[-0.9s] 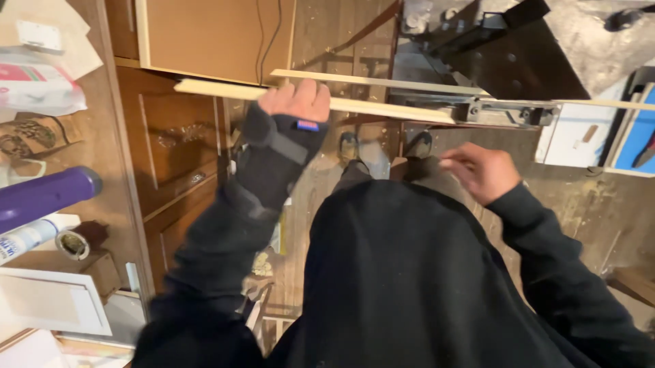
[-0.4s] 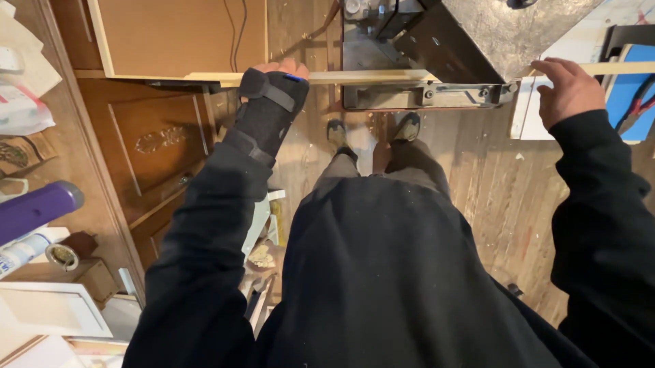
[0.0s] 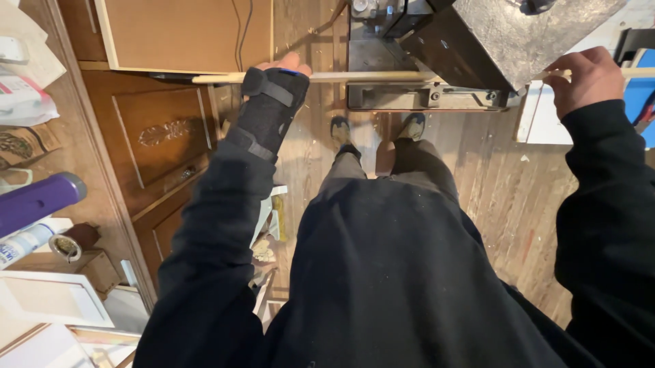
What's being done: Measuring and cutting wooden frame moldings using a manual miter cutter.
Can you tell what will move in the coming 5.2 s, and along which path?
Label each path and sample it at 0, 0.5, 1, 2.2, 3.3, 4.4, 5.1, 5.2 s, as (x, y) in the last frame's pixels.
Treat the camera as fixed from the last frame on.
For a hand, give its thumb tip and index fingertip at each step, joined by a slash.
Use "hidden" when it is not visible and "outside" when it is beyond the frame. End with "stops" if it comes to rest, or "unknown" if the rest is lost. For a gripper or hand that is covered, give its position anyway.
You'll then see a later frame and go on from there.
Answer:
short pale wooden molding strip: (319, 78) (323, 78) (315, 78) (302, 84) (313, 87) (313, 88) (327, 79) (329, 78)
long pale wooden molding strip: (435, 76) (433, 78) (421, 79) (366, 83) (364, 86) (375, 88) (425, 80) (430, 80)
left hand: (303, 70)/(294, 78) (311, 71)/(304, 72) (298, 65)/(292, 69) (204, 92)/(195, 83) (222, 88)/(220, 80) (216, 90)/(211, 84) (222, 78)/(217, 72) (223, 77)/(218, 70)
right hand: (555, 77)/(559, 71) (530, 105)/(520, 92) (358, 83)/(353, 78) (364, 94)/(360, 81) (362, 97)/(357, 88) (361, 99)/(355, 87) (363, 98)/(363, 81) (364, 97)/(363, 81)

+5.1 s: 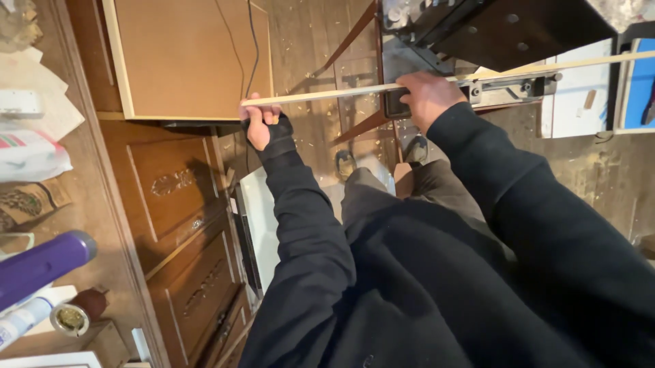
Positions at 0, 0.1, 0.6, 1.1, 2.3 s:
short pale wooden molding strip: (358, 91) (359, 92) (363, 92) (365, 90) (385, 81)
long pale wooden molding strip: (455, 80) (460, 79) (493, 77) (495, 76) (483, 68)
left hand: (246, 108)/(242, 102) (246, 108)/(242, 101) (242, 108)/(241, 101) (242, 110)/(249, 107) (413, 53)/(413, 48)
right hand: (402, 100)/(399, 84) (402, 100)/(399, 84) (403, 102)/(401, 85) (404, 104)/(404, 84) (417, 93)/(411, 76)

